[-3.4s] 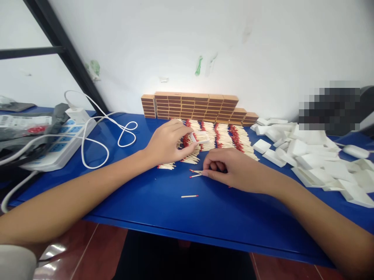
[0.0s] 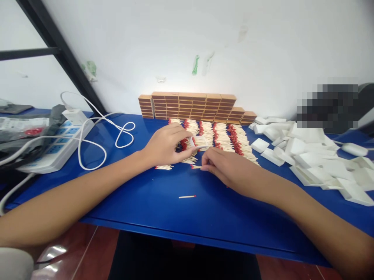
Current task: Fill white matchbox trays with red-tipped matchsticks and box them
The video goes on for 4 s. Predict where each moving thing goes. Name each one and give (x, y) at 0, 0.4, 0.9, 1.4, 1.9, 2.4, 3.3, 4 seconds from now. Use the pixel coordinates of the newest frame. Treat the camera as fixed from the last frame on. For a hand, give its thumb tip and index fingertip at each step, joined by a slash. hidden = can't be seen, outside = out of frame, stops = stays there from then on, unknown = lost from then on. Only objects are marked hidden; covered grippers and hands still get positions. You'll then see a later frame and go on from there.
white matchbox tray: (198, 142) (201, 145) (204, 148) (202, 144) (199, 140) stops
small bunch of red-tipped matchsticks: (197, 167) (204, 149) (205, 150) hidden hidden hidden hidden hidden
single red-tipped matchstick: (187, 197) (187, 197) (187, 197) (187, 197) (185, 199) (185, 188) (185, 171) (185, 170)
left hand: (196, 150)/(194, 139) (196, 152)/(196, 143) (199, 155)/(203, 144) (197, 150)/(198, 139) (195, 146)/(194, 135) stops
right hand: (203, 165)/(207, 171) (212, 147)/(215, 151) (211, 148)/(213, 151) (211, 146)/(210, 149) (184, 196)/(189, 199) (194, 166)/(190, 170) (191, 169)/(188, 165) (193, 169)/(189, 169)

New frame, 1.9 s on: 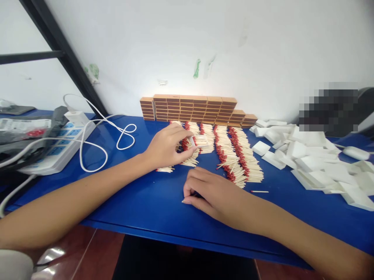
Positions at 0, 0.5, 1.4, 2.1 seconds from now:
single red-tipped matchstick: (186, 201) (186, 190) (186, 173) (186, 172)
right hand: (185, 199)/(190, 202) (196, 168)/(191, 172) (192, 171)/(189, 167) (194, 172)/(190, 171)

